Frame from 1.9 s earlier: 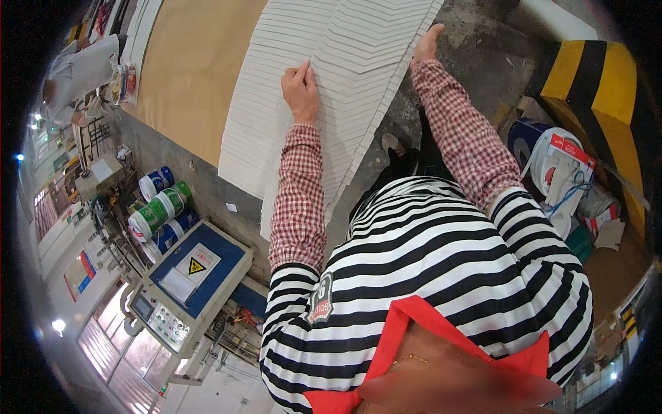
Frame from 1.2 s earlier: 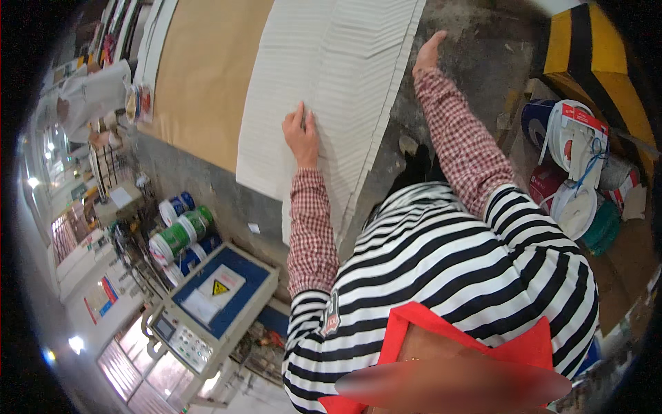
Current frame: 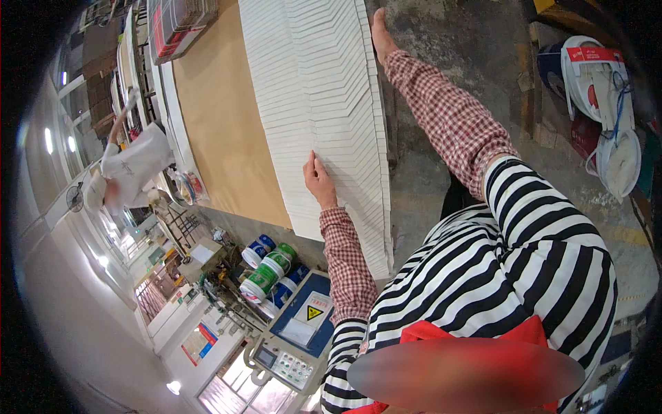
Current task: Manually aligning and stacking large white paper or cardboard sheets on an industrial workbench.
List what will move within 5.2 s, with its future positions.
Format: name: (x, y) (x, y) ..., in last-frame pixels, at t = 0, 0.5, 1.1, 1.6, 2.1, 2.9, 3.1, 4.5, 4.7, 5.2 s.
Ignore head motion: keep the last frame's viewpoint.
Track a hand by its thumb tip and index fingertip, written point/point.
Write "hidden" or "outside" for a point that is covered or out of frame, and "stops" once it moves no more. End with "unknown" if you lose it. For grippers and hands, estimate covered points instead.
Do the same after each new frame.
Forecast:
fanned stack of white cardboard blanks: (336, 88) (339, 120) (358, 178) (362, 196) (364, 203) (374, 238) (372, 239) (356, 179) (359, 178) (344, 159)
left hand: (317, 160)/(312, 152) (319, 167)/(312, 157) (328, 214)/(327, 206) (337, 228)/(334, 219) (339, 233)/(334, 225) (348, 254)/(365, 243) (348, 254)/(365, 242) (336, 240)/(346, 230) (323, 224)/(324, 211) (322, 185)/(317, 179)
right hand: (378, 15)/(376, 16) (376, 43)/(378, 35) (407, 127)/(404, 114) (410, 177)/(406, 154) (419, 182)/(413, 167) (425, 253)/(414, 237) (411, 257)/(415, 235) (421, 230)/(413, 202) (422, 206)/(420, 178) (379, 173)/(388, 150)

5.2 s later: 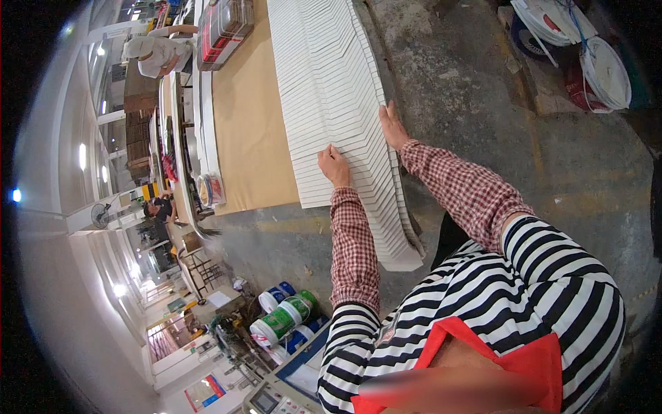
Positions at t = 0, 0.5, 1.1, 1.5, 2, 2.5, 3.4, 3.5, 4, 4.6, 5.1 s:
fanned stack of white cardboard blanks: (350, 103) (350, 84) (342, 58) (336, 40) (337, 34) (349, 57) (365, 110) (363, 115) (360, 113) (346, 31) (346, 31)
left hand: (333, 147)/(329, 145) (322, 134)/(322, 134) (320, 109)/(322, 112) (308, 78)/(306, 78) (319, 78)/(318, 81) (447, 145)/(452, 158) (396, 110)/(405, 137) (400, 109)/(409, 138) (415, 152)/(424, 181) (390, 35)/(395, 54) (391, 22)/(401, 41)
right hand: (382, 105)/(392, 103) (388, 78)/(390, 86) (387, 31)/(382, 50) (365, 16)/(366, 30) (361, 1)/(372, 23) (342, 0)/(346, 15) (327, 126)/(328, 153) (328, 127)/(331, 154) (343, 174)/(342, 193) (282, 37)/(284, 60) (302, 32)/(301, 54)

